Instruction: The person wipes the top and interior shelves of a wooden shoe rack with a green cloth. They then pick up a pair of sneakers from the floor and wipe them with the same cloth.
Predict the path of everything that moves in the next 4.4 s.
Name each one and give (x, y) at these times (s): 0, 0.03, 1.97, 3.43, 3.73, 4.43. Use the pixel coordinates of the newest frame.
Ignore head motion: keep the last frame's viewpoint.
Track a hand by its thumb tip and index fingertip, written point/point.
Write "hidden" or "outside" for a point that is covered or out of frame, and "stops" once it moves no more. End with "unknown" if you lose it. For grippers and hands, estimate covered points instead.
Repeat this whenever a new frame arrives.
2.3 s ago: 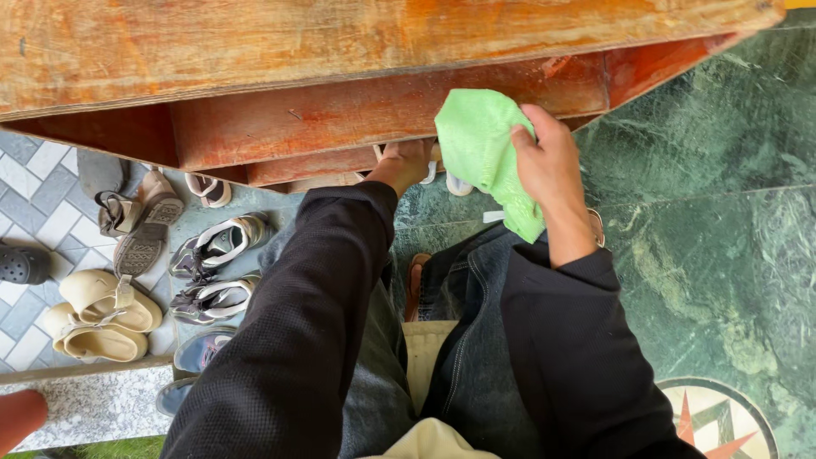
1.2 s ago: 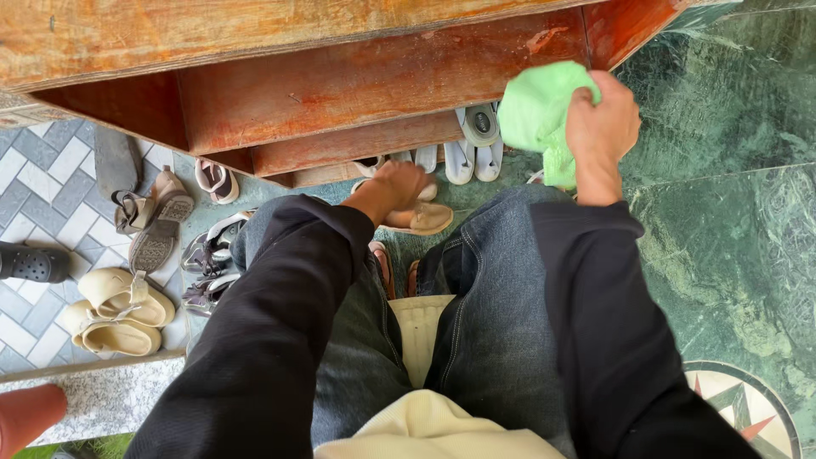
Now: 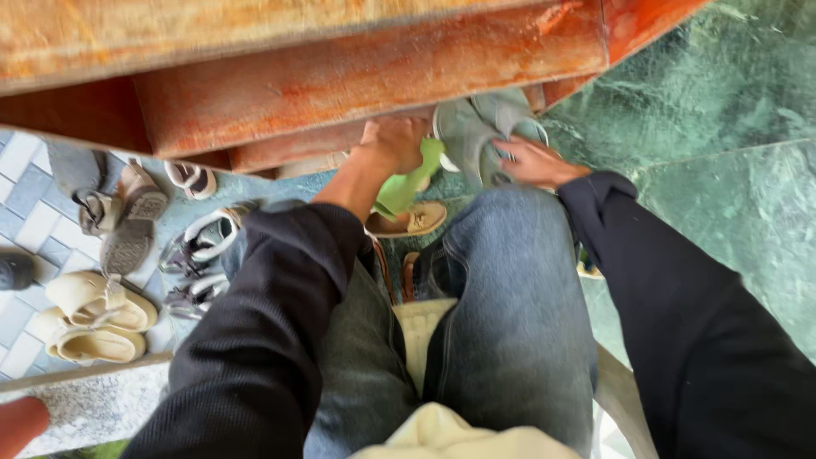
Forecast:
green cloth: (408, 181) (404, 181) hidden (237, 93) (340, 174) (403, 76)
pair of gray-green slippers: (487, 134) (493, 136) (454, 191) stops
right hand: (505, 162)/(498, 145) (508, 170)/(500, 156) (439, 120)/(449, 83) (341, 106)/(336, 94) (338, 147)/(321, 136) (390, 119)/(379, 92)

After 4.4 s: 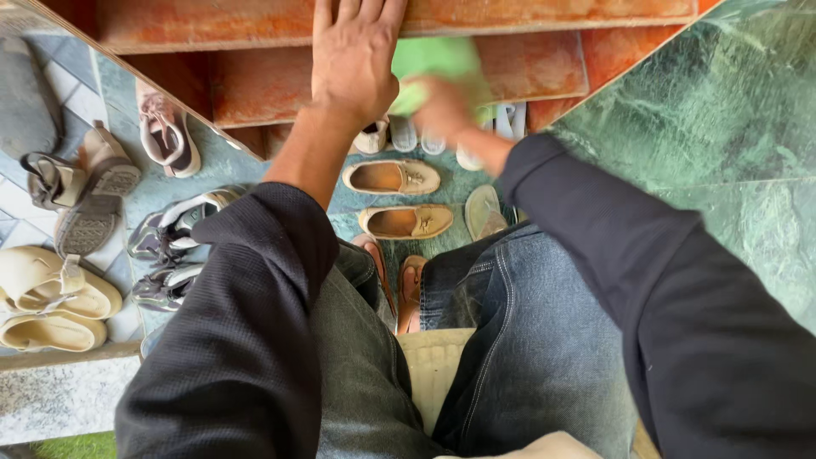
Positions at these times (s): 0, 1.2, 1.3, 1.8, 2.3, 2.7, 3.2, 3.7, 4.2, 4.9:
green cloth: (436, 70) (538, 38) (496, 39) (573, 28) (436, 45) (497, 40) (583, 48) (444, 57) (375, 62) (281, 55)
left hand: (374, 56)/outside (424, 132)/(445, 92) (426, 111)/(436, 77) (408, 97)/(398, 63) (394, 83)/(398, 60) (405, 82)/(410, 59) (372, 61)/(378, 39) (355, 58)/(365, 46) (414, 92)/(338, 58) (327, 116)/(297, 99)
right hand: (417, 116)/(408, 84) (507, 66)/(541, 13) (492, 89)/(491, 35) (572, 44)/(629, 9) (492, 78)/(482, 34) (502, 73)/(506, 27) (590, 54)/(630, 10) (501, 49)/(508, 26) (410, 80)/(388, 63) (477, 66)/(471, 38)

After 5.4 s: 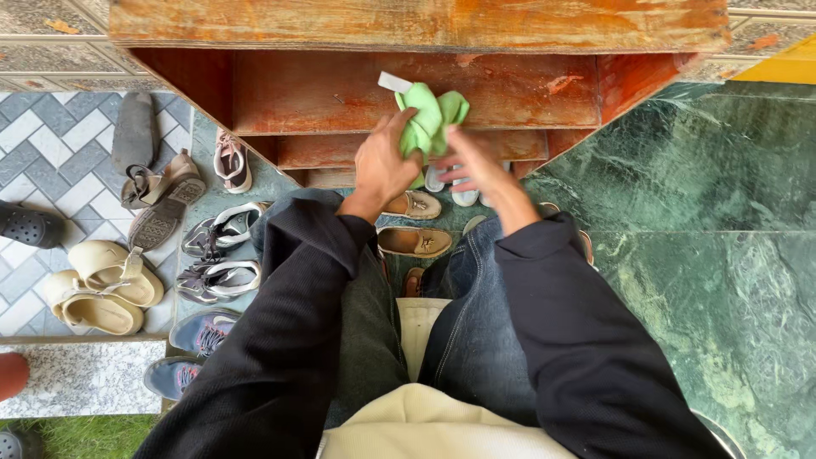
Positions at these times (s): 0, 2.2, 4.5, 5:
green cloth: (430, 121) (414, 203) stops
pair of white bow sandals: (433, 179) (433, 179) (439, 153) (446, 162)
beige sandals with dark straps: hidden (386, 141) (349, 216) (349, 216)
left hand: (418, 155)/(415, 107) (383, 85)/(379, 89) unknown
right hand: (450, 132)/(447, 140) (396, 171)/(391, 147) (437, 171)/(446, 178) (456, 174)/(459, 180)

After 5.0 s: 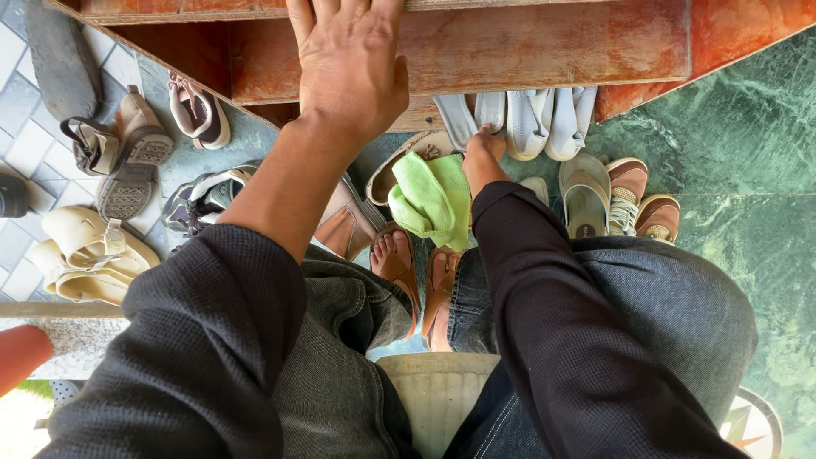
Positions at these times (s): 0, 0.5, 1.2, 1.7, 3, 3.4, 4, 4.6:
green cloth: (431, 199) (431, 199) (432, 168) (369, 176) (453, 131) (418, 155) (218, 167) (159, 114)
pair of white bow sandals: (471, 115) (399, 160) (396, 236) stops
right hand: (481, 120)/(486, 126) (439, 196)/(445, 200) (461, 171)/(474, 139) (382, 183)/(379, 175) (526, 93)/(521, 58) (464, 149)/(442, 126) (446, 158)/(426, 117) (420, 176)/(408, 134)

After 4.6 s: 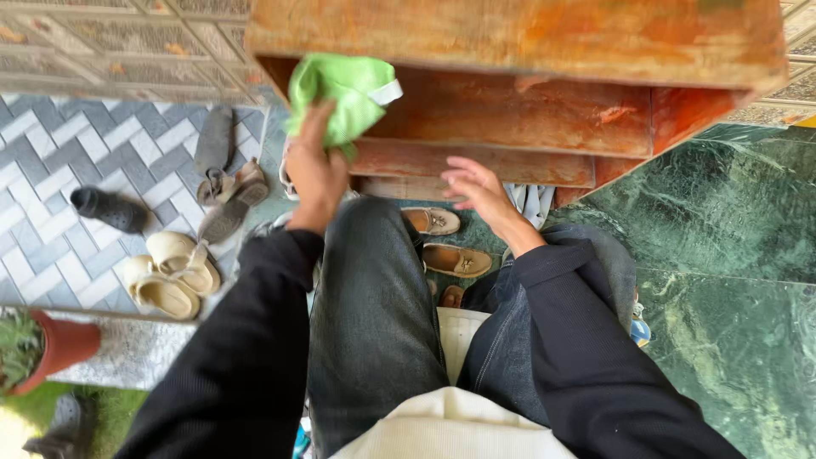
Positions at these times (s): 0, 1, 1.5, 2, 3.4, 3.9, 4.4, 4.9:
green cloth: (342, 96) (657, 173) (566, 194) (693, 174) (545, 237) (548, 210) (699, 124) (594, 90)
wooden shoe rack: (504, 89) (494, 102) (498, 95) (522, 102) (567, 119) (563, 111) (504, 91) (468, 94)
left hand: (327, 148)/(329, 100) (554, 102)/(600, 60) (525, 64)/(567, 51) (580, 138)/(594, 70) (723, 137)/(738, 99) (731, 137)/(725, 102) (728, 161)/(746, 110) (686, 223)/(720, 196)
right hand: (451, 179)/(444, 160) (648, 179)/(671, 152) (593, 211)/(586, 192) (703, 182)/(734, 174) (549, 228)/(541, 223) (545, 212)/(535, 210) (698, 147)/(684, 128) (677, 56)/(712, 7)

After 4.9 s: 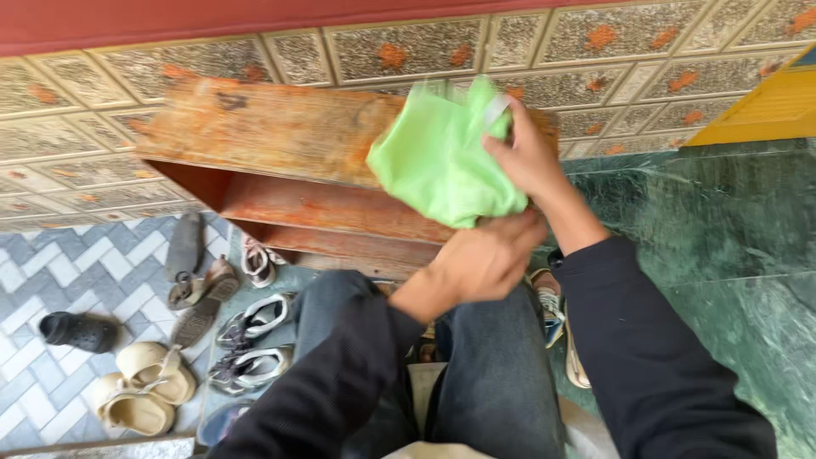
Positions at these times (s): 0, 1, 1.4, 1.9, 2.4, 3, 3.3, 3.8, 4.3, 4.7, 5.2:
green cloth: (446, 156) (230, 124) (364, 148) (311, 117) (318, 149) (376, 214) (416, 232) (428, 226) (534, 222) (532, 219) (413, 217)
wooden shoe rack: (351, 172) (368, 171) (359, 176) (360, 174) (355, 175) (358, 172) (348, 190) (362, 181) (375, 184) (374, 178) (374, 173)
left hand: (520, 253)/(537, 228) (272, 113)/(245, 88) (390, 161)/(377, 120) (349, 122)/(343, 105) (357, 152)/(345, 113) (385, 217)/(379, 195) (440, 237)/(428, 208) (456, 211)/(448, 205) (538, 186)/(545, 184) (540, 184)/(548, 183) (390, 215)/(387, 217)
right hand: (495, 124)/(511, 87) (451, 145)/(469, 110) (446, 152)/(461, 116) (457, 147)/(466, 115) (457, 170)/(466, 143) (501, 121)/(476, 120) (580, 133)/(522, 119) (592, 200)/(577, 173) (599, 178)/(563, 162) (590, 178)/(561, 165) (591, 177)/(567, 158)

